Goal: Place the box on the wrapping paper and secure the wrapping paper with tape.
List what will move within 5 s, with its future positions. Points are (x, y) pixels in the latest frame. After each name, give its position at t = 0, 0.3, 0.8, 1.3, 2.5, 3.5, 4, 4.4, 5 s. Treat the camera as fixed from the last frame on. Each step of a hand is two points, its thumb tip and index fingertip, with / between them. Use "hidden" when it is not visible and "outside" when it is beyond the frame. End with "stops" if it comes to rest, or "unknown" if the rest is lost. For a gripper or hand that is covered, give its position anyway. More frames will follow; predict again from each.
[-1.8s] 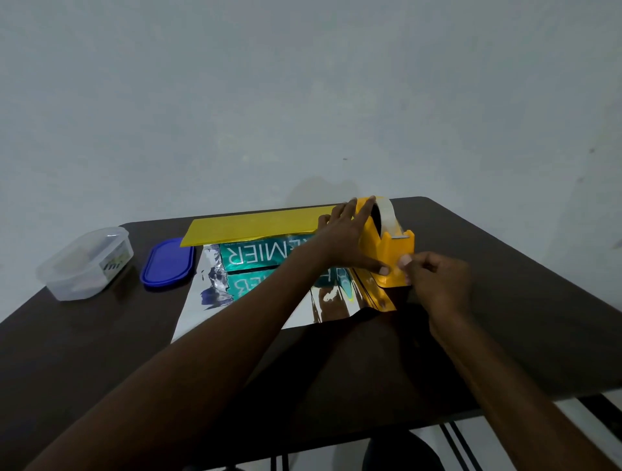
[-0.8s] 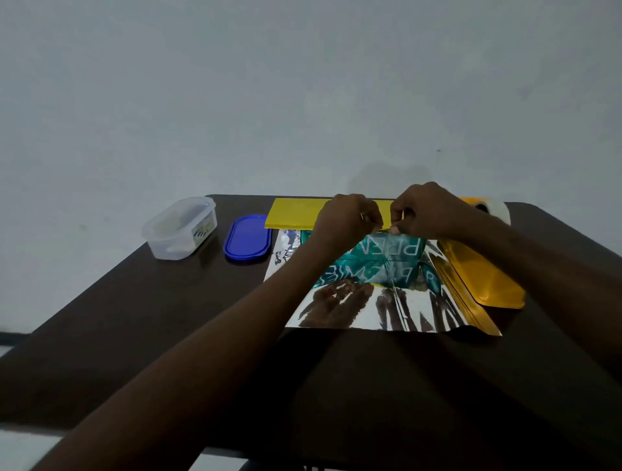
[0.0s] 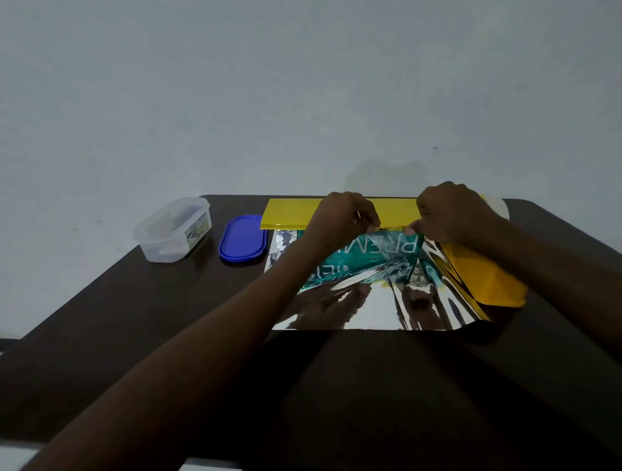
gold and silver wrapping paper: (387, 218) (387, 216) (380, 213) (381, 213) (373, 215) stops
left hand: (366, 225)/(375, 225) (365, 226)/(376, 225) (360, 221)/(373, 222) (363, 225)/(371, 222) (429, 233)/(425, 201) (490, 290)/(494, 196) stops
right hand: (401, 231)/(431, 219) (394, 229)/(414, 213) (389, 226)/(395, 216) (403, 224)/(402, 225) (501, 206)/(522, 219) (506, 223)/(510, 225) (523, 249)/(525, 262) (520, 257)/(521, 265) (516, 261)/(514, 268)

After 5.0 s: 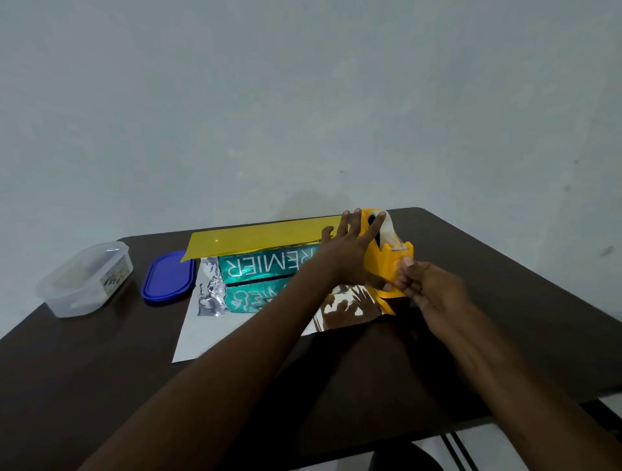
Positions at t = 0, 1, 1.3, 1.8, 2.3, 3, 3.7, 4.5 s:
gold and silver wrapping paper: (276, 241) (269, 240) (280, 237) (254, 244) (232, 245) (207, 248) (221, 247) (228, 244)
piece of clear tape: (403, 256) (381, 266) (326, 244) (272, 242) (264, 249) (233, 257) (241, 258) (245, 255)
left hand: (388, 288)/(380, 212) (347, 248)/(345, 216) (276, 232)/(280, 231) (261, 248)/(265, 244) (221, 256)/(227, 254) (219, 257)/(224, 255) (218, 256)/(224, 254) (231, 256)/(221, 258)
right hand: (401, 261)/(401, 267) (382, 266)/(382, 271) (328, 242)/(330, 246) (274, 239)/(275, 241) (270, 242)/(267, 245) (235, 257)/(241, 251) (242, 258)/(263, 247) (251, 254)/(254, 246)

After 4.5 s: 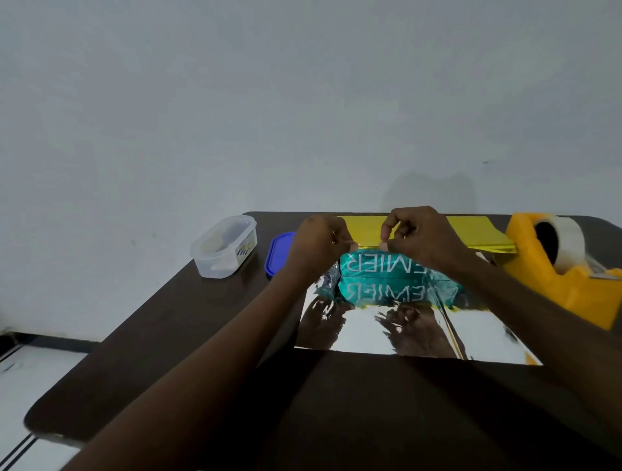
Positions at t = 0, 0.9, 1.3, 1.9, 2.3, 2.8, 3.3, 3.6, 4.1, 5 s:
green Premier box: (397, 263) (397, 263) (397, 263) (397, 263) (401, 260) (391, 251) (396, 295) hidden hidden hidden
gold and silver wrapping paper: (373, 236) (378, 233) (381, 234) (394, 230) (414, 232) (403, 223) (392, 252) (399, 262) (406, 270) (404, 287)
left hand: (355, 246)/(345, 246) (365, 245)/(357, 241) (355, 244)/(356, 240) (359, 244)/(361, 243) (407, 214)/(400, 203) (393, 218)/(372, 226) (355, 221)/(341, 230) (357, 212)/(345, 221) (362, 234)/(355, 239) (361, 247)/(360, 242)
right hand: (380, 248)/(385, 240) (381, 248)/(384, 245) (392, 250)/(390, 246) (401, 249)/(393, 239) (412, 267)/(413, 266) (405, 241)/(401, 255) (404, 218)/(411, 236) (401, 234)/(398, 239) (402, 242)/(405, 261) (385, 259)/(397, 230)

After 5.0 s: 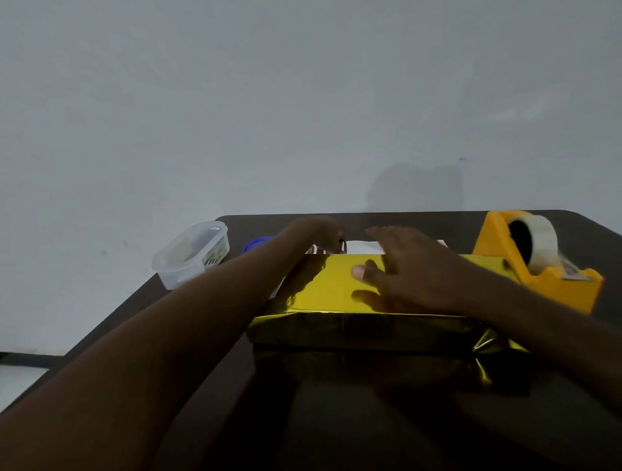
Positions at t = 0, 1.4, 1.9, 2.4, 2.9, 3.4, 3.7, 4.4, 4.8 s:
gold and silver wrapping paper: (379, 291) (386, 285) (377, 281) (384, 288) (373, 279) (375, 278) (379, 277) (374, 275) (374, 274)
left hand: (336, 251)/(336, 245) (336, 240)/(343, 235) (330, 218)/(344, 215) (351, 294)/(352, 281) (349, 300)/(352, 256) (346, 302)/(348, 261) (377, 288)/(371, 235) (364, 284)/(364, 249) (361, 287)/(364, 247)
right hand: (353, 267)/(368, 233) (342, 323)/(361, 250) (343, 321)/(362, 258) (370, 319)/(395, 253) (368, 299)/(389, 274) (396, 290)/(396, 250) (392, 288)/(396, 255) (384, 292)/(380, 245) (397, 289)/(385, 248)

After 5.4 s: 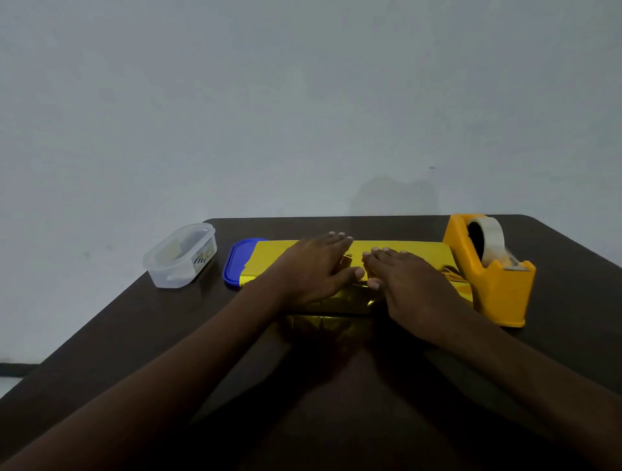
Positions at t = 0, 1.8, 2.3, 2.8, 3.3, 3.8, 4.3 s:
piece of clear tape: hidden (523, 258) (519, 277) (519, 275) (524, 283) (520, 284) (508, 292)
right hand: (371, 280)/(361, 247) (532, 255)/(525, 281) (522, 281)/(519, 289) (526, 280)/(521, 281) (518, 289)/(519, 295) (513, 290)/(511, 298) (502, 294)/(500, 296)

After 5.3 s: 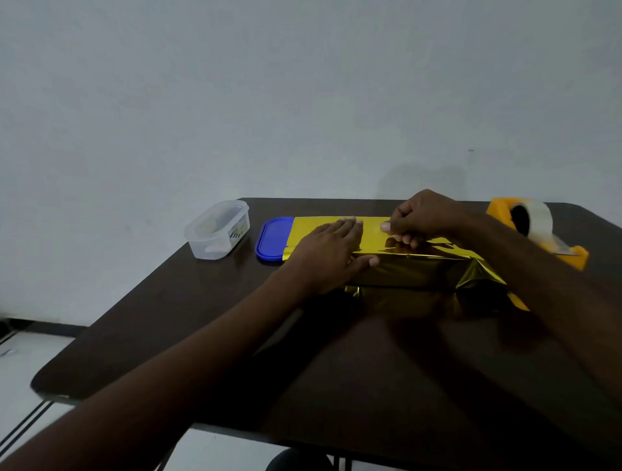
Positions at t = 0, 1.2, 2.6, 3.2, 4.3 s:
piece of clear tape: (384, 230) (396, 242) hidden hidden hidden
left hand: (375, 255)/(361, 215) (374, 255)/(361, 218) (520, 274)/(507, 204) (542, 291)/(537, 195) (534, 296)/(533, 199)
right hand: (381, 228)/(394, 237) (388, 241)/(426, 236) (574, 224)/(593, 245) (555, 239)/(568, 243) (556, 285)/(557, 289)

